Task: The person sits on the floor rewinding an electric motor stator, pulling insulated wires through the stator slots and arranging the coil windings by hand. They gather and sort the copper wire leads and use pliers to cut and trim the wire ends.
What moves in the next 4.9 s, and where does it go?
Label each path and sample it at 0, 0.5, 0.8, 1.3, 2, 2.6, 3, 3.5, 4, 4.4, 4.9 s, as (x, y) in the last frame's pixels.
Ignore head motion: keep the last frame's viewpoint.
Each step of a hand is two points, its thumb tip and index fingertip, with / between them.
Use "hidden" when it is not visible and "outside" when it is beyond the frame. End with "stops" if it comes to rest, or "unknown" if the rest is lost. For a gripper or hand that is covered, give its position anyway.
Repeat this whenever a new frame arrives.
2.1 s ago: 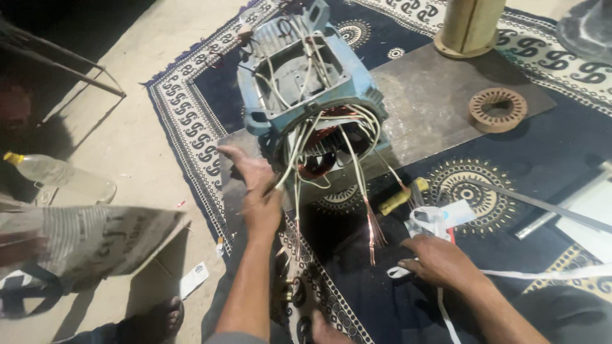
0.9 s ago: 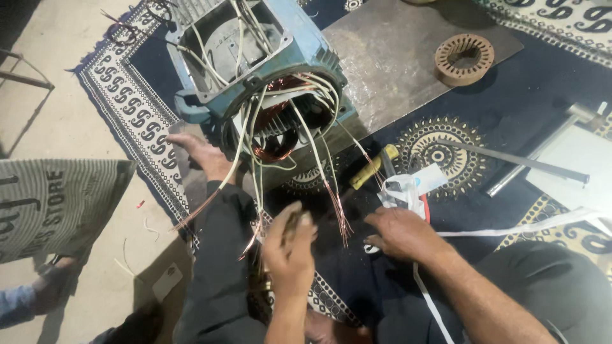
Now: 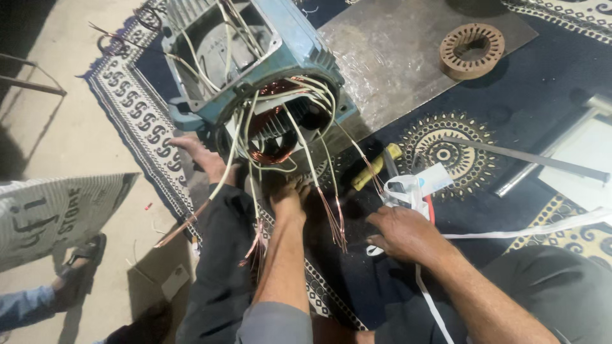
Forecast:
thin sleeved copper lead wire: (261, 182) (261, 180) (260, 178) (260, 178) (255, 178) (262, 198) (262, 198) (262, 198) (271, 204) stops
left hand: (294, 178)/(293, 173) (293, 170)/(289, 165) (286, 171)/(285, 168) (284, 170)/(282, 167) (256, 171)/(264, 165) (292, 224)/(294, 219) (227, 240)/(236, 233) (225, 247)/(246, 236) (270, 250)/(274, 241) (275, 234)/(278, 236) (275, 216)/(275, 206)
right hand: (371, 242)/(373, 222) (373, 241)/(373, 221) (372, 240)/(372, 220) (372, 239)/(372, 220) (373, 239)/(372, 219) (374, 238)/(374, 220) (376, 248)/(375, 228) (366, 285)/(366, 263) (357, 298)/(358, 279) (355, 302)/(355, 280) (357, 302)/(361, 282)

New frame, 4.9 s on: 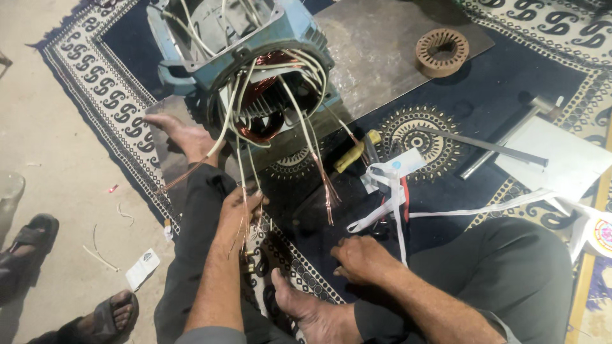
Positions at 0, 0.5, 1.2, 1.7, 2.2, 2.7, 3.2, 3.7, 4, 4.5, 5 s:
left hand: (259, 194)/(259, 186) (258, 193)/(261, 188) (265, 210)/(270, 208) (264, 215)/(270, 214) (268, 217)/(273, 217) (269, 221)/(273, 221) (271, 221)/(270, 217) (299, 244)/(301, 241) (346, 293)/(344, 282) (321, 296)/(321, 286) (258, 238)/(257, 238)
right hand: (338, 276)/(342, 258) (335, 275)/(339, 256) (336, 276)/(338, 256) (336, 276)/(338, 257) (337, 277)/(338, 256) (335, 276)/(337, 256) (336, 270)/(340, 251) (343, 266)/(340, 246) (353, 256)/(342, 243) (344, 264)/(343, 247) (340, 270)/(338, 251)

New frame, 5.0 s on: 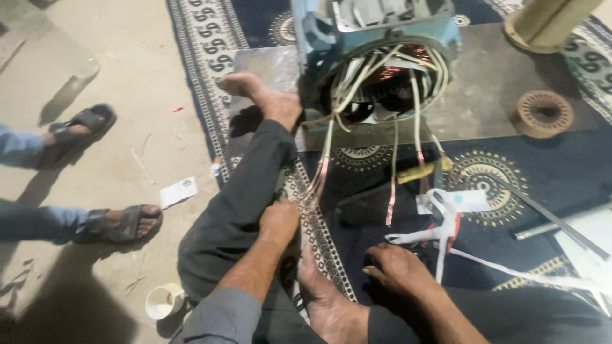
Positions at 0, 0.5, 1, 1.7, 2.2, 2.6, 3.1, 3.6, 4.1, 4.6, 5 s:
thin sleeved copper lead wire: (394, 174) (394, 174) (394, 174) (401, 167) (406, 169) (406, 175) (404, 178) (395, 178) stops
thin yellow insulation sleeve: hidden hidden (362, 248) (395, 270) (400, 269) (400, 266) (398, 264) (391, 255) (374, 266) (354, 243) (353, 250)
wider yellow insulation sleeve: hidden hidden (275, 231) (275, 231) (275, 231) (275, 231) (275, 231) (275, 231) (310, 235) (354, 240) (375, 262)
left hand: (291, 211)/(290, 210) (310, 210)/(311, 201) (364, 231)/(361, 215) (395, 204)/(397, 206) (400, 213)/(401, 210) (400, 214)/(400, 211) (399, 213)/(398, 209) (344, 252)/(340, 246) (293, 220)/(285, 225) (349, 228)/(348, 220) (365, 217)/(368, 217)
right hand: (367, 271)/(370, 254) (361, 262)/(365, 245) (366, 243)/(368, 238) (396, 260)/(398, 261) (402, 258)/(402, 259) (403, 256)/(402, 256) (402, 251)/(397, 249) (389, 246)/(388, 245) (371, 261)/(374, 258) (368, 255)/(366, 247) (369, 267)/(367, 270)

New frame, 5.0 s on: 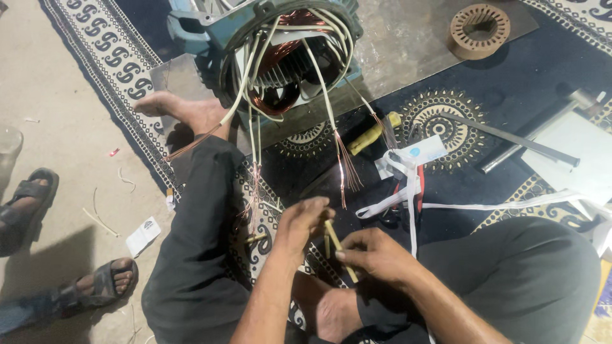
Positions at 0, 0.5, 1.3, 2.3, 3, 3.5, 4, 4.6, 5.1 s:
thin sleeved copper lead wire: (259, 153) (259, 153) (259, 153) (259, 153) (259, 153) (278, 150) (281, 139) stops
thin sleeved copper lead wire: (338, 158) (340, 151) (342, 146) (328, 132) (336, 152) (310, 151) stops
wider yellow insulation sleeve: (340, 250) (360, 244) (359, 229) hidden (324, 126) stops
left hand: (322, 205)/(327, 203) (349, 189)/(350, 189) (352, 183)/(355, 187) (272, 227)/(282, 224) (247, 172)/(257, 171) (289, 162)/(290, 163) (299, 154)/(308, 154) (302, 152)/(307, 150) (301, 148)/(306, 148)
right hand: (339, 254)/(340, 257) (356, 247)/(356, 253) (356, 229)/(354, 237) (334, 151)/(332, 153) (335, 175)/(332, 175) (299, 185)/(296, 189) (293, 185)/(290, 181) (316, 186)/(322, 179) (321, 173)/(325, 166)

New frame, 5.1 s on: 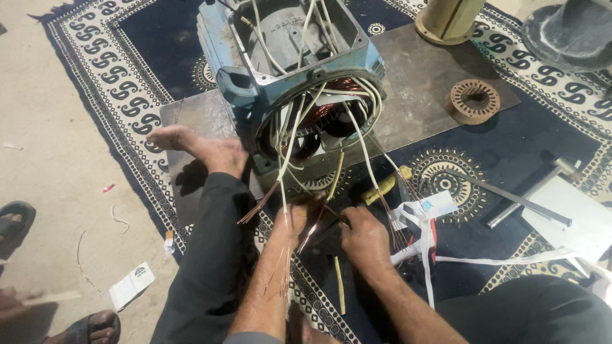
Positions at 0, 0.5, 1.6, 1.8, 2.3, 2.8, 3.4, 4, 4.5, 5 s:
left hand: (318, 196)/(323, 196) (319, 193)/(326, 200) (321, 193)/(325, 197) (320, 195)/(324, 202) (320, 197)/(323, 199) (322, 196)/(325, 200) (320, 200)/(325, 196) (321, 198)/(325, 193) (326, 196)/(311, 214) (322, 198)/(324, 206)
right hand: (341, 223)/(344, 217) (323, 220)/(333, 207) (329, 209)/(328, 214) (337, 207)/(329, 215) (329, 232)/(335, 210) (334, 209)/(326, 215) (335, 229)/(340, 205) (334, 212)/(332, 213) (347, 257)/(346, 243) (330, 229)/(334, 223)

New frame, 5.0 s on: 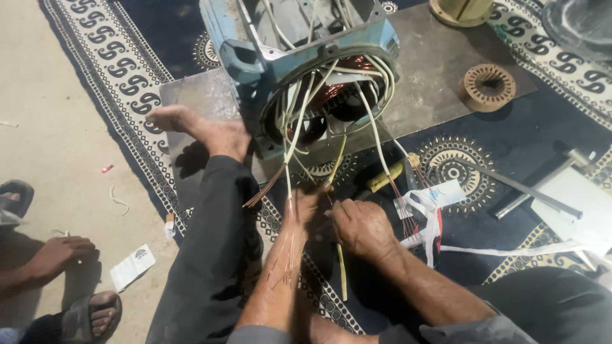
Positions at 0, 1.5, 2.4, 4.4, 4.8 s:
thin sleeved copper lead wire: (330, 184) (325, 183) (331, 170) (346, 160) hidden
white insulation paper strip: (346, 125) hidden hidden (346, 132) (348, 150)
left hand: (328, 184)/(328, 192) (311, 195)/(312, 195) (337, 168)/(330, 158) (351, 186)/(344, 170) (343, 185)/(338, 164)
right hand: (335, 215)/(340, 210) (387, 222)/(392, 209) (375, 213)/(376, 207) (369, 137)/(369, 126) (363, 157)/(360, 158)

